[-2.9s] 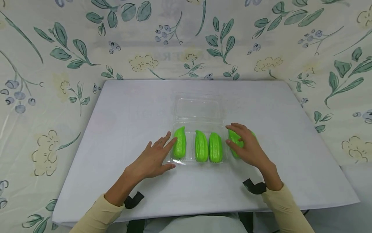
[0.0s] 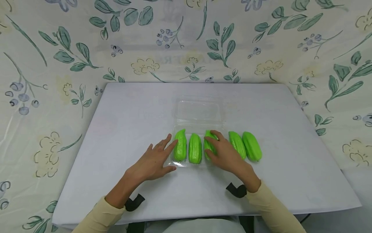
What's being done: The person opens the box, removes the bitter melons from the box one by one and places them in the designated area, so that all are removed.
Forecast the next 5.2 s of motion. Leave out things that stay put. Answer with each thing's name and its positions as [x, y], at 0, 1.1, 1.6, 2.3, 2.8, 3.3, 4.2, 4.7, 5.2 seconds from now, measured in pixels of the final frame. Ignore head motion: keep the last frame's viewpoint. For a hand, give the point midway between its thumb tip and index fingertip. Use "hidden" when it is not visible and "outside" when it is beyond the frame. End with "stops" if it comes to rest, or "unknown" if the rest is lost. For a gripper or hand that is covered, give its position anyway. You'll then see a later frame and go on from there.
green bitter melon: [210, 145] [226, 137] [240, 135] [259, 135] [265, 136] [263, 140] stops
right hand: [202, 145] [218, 138] [232, 134] [251, 134] [259, 134] [257, 139] [259, 137] [254, 133] [230, 131]

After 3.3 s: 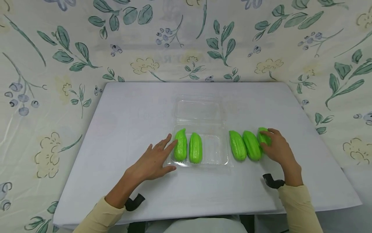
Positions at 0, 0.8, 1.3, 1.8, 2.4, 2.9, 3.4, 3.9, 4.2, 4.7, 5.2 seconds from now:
green bitter melon: [196, 149] [196, 149] [196, 149] [196, 149] [196, 149] [196, 149] [195, 149] [195, 148] [199, 144] [206, 139] [220, 134]
right hand: [258, 138] [260, 136] [254, 132] [231, 130] [206, 134] [192, 139] [186, 143] [186, 144] [190, 141] [199, 135] [213, 130]

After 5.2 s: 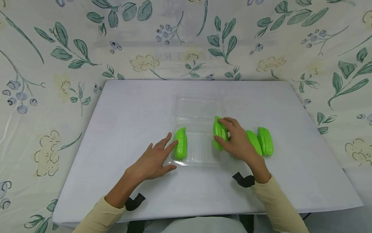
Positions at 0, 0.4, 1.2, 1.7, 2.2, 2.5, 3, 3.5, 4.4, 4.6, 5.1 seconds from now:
green bitter melon: [220, 134] [234, 132] [261, 132] [276, 132] [282, 136] [281, 140] [278, 141] [277, 143] hidden hidden [278, 143]
right hand: [213, 129] [228, 128] [255, 127] [271, 127] [277, 131] [276, 133] [275, 134] [272, 134] [256, 124] [246, 123] [221, 126]

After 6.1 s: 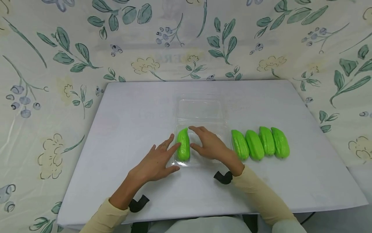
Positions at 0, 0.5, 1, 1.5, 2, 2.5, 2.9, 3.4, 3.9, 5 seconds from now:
green bitter melon with pointed tip: [183, 145] [183, 146] [184, 146] [188, 143] [198, 139] [210, 135] [222, 132] [251, 127] [275, 128] [296, 136]
right hand: [186, 137] [179, 142] [176, 143] [181, 141] [191, 138] [204, 134] [217, 130] [246, 124] [272, 124] [295, 131]

